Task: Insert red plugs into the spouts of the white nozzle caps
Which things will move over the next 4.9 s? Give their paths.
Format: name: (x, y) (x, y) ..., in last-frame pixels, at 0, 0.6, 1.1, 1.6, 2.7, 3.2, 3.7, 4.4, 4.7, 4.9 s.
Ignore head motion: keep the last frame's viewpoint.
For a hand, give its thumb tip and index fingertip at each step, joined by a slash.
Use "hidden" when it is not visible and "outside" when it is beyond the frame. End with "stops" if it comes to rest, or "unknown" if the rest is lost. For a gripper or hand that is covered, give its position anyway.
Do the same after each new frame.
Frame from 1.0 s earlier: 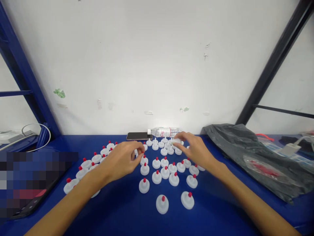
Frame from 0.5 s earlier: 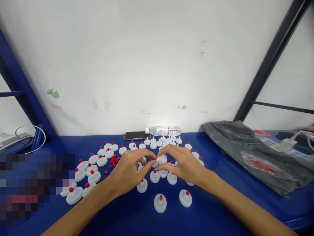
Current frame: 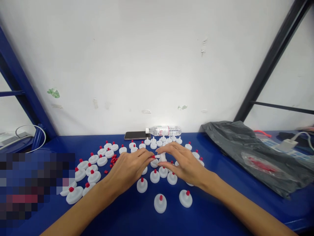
white nozzle cap: (162, 158) (157, 162) (181, 137) (184, 147) (186, 154) (186, 154) hidden hidden hidden hidden
small red plug: (154, 157) (153, 160) (176, 136) (183, 141) hidden hidden hidden hidden hidden hidden
white nozzle cap: hidden hidden hidden hidden (177, 143) (178, 143) (163, 158) stops
small red plug: hidden hidden hidden hidden (133, 153) (135, 154) (153, 156) (157, 158) (154, 157) (154, 157)
left hand: (151, 159)/(153, 157) (143, 163)/(150, 169) (129, 138)/(130, 138) (122, 159)/(120, 159) (131, 158)/(132, 155) (132, 157)/(131, 158) (150, 156)/(153, 155) (154, 160)/(157, 159) (152, 158)/(154, 155) (150, 158)/(152, 158)
right hand: (160, 165)/(157, 153) (159, 169)/(156, 166) (177, 138)/(177, 136) (181, 143)/(183, 143) (179, 141)/(178, 142) (177, 142)/(177, 142) (158, 168)/(159, 151) (159, 169)/(157, 154) (159, 167)/(158, 151) (159, 168)/(157, 154)

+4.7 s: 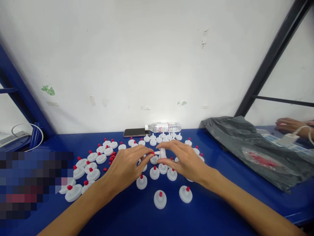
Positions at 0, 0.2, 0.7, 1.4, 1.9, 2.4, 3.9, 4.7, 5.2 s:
white nozzle cap: (162, 153) (162, 155) (161, 159) (162, 156) (177, 141) (177, 147) hidden hidden hidden
small red plug: (154, 153) (153, 154) (154, 155) (167, 144) (174, 139) (177, 142) hidden hidden hidden
left hand: (152, 155)/(153, 152) (149, 155)/(151, 155) (145, 159)/(150, 164) (147, 156)/(149, 160) (119, 145)/(117, 152) (117, 154)/(114, 157) (140, 157)/(155, 153) (141, 155)/(155, 150) (149, 157)/(155, 151)
right hand: (159, 163)/(157, 148) (158, 165)/(156, 151) (159, 167)/(154, 158) (160, 161)/(154, 153) (174, 140)/(175, 140) (175, 143)/(178, 145) (161, 162)/(157, 153) (162, 163)/(159, 155) (162, 161)/(157, 153)

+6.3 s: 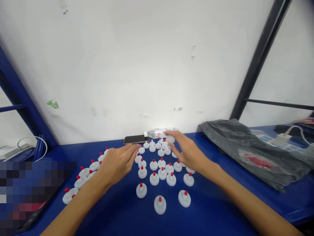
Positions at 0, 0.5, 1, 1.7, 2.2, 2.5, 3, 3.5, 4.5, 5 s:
white nozzle cap: (170, 139) (183, 140) (182, 144) (178, 145) (177, 146) (177, 147) stops
small red plug: (165, 138) (182, 136) (180, 139) (177, 141) (177, 142) (177, 143) stops
white nozzle cap: hidden hidden hidden hidden (171, 146) (168, 147) (159, 163) (158, 159) (158, 159) (173, 148)
small red plug: hidden hidden hidden hidden hidden (143, 149) (153, 161) (150, 158) (151, 158) (170, 146)
left hand: (136, 151)/(140, 147) (112, 155)/(113, 161) (113, 159)/(112, 162) (121, 154)/(119, 160) (132, 152)/(133, 154) (141, 152)/(145, 151) (150, 161)/(155, 161) (149, 159)/(150, 157) (148, 160)/(148, 159) (116, 154)/(114, 160)
right hand: (170, 145)/(164, 136) (181, 137)/(181, 137) (180, 139)/(180, 139) (178, 143)/(178, 143) (173, 145)/(170, 148) (168, 148)/(165, 146) (158, 170)/(154, 163) (159, 167)/(154, 158) (160, 163)/(151, 154) (169, 148)/(169, 147)

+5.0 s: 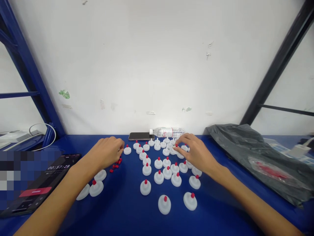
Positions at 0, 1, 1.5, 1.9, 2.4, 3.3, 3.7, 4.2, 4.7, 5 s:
white nozzle cap: (181, 147) (175, 159) stops
small red plug: (177, 145) hidden hidden hidden hidden hidden (177, 154) (177, 154) hidden hidden
white nozzle cap: hidden (170, 147) (166, 157) (165, 161) (164, 159) (165, 159) (178, 143) (175, 147) hidden hidden
small red plug: hidden hidden (148, 149) (159, 159) (157, 158) (159, 157) (176, 142) (175, 143) hidden hidden
left hand: (122, 147)/(120, 153) (126, 149)/(126, 153) (147, 152)/(148, 153) (157, 162)/(159, 162) (156, 159)/(158, 160) (154, 156)/(154, 157) (120, 145)/(118, 151) (120, 151)/(119, 153) (121, 152)/(121, 154) (123, 149)/(121, 153)
right hand: (175, 147)/(176, 146) (173, 150)/(172, 152) (167, 163)/(161, 154) (164, 169)/(159, 158) (166, 166)/(162, 161) (169, 162)/(160, 158) (176, 145)/(175, 144) (177, 146)/(174, 146) (172, 152)/(166, 151) (172, 155)/(164, 153)

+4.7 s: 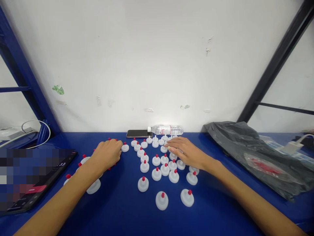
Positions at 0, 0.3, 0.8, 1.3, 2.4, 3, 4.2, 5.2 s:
white nozzle cap: (163, 149) (163, 149) (166, 148) (165, 147) (166, 156) (166, 157) (166, 156) (164, 155)
left hand: (119, 150)/(118, 152) (121, 146)/(118, 150) (119, 149)/(117, 151) (125, 141)/(123, 145) (161, 156)/(162, 157) (161, 159)/(162, 160) (159, 159)/(162, 158) (155, 153)/(156, 157)
right hand: (170, 149)/(164, 149) (170, 152)/(162, 151) (170, 150)/(163, 149) (170, 149)/(163, 147) (164, 159)/(164, 157) (164, 159)/(163, 156) (164, 161)/(161, 153) (164, 163)/(160, 148)

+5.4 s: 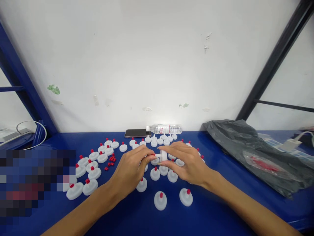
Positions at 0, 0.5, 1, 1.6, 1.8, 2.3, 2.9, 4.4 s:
white nozzle cap: (163, 156) (162, 159) (184, 133) (189, 138) (186, 141) hidden hidden hidden
small red plug: (155, 156) (154, 158) (179, 132) (188, 134) (186, 136) hidden hidden hidden
white nozzle cap: hidden hidden hidden (174, 136) (174, 136) (174, 136) (178, 132) (161, 153)
left hand: (152, 154)/(154, 159) (151, 156)/(151, 167) (136, 140)/(134, 144) (115, 147)/(114, 151) (113, 148)/(111, 151) (111, 150)/(110, 151) (111, 152)/(111, 153) (153, 151)/(153, 153)
right hand: (162, 165)/(158, 149) (162, 165)/(157, 151) (179, 134)/(176, 132) (187, 135)/(189, 136) (185, 135)/(185, 136) (178, 134)/(172, 136) (177, 134)/(175, 130) (161, 161)/(155, 148)

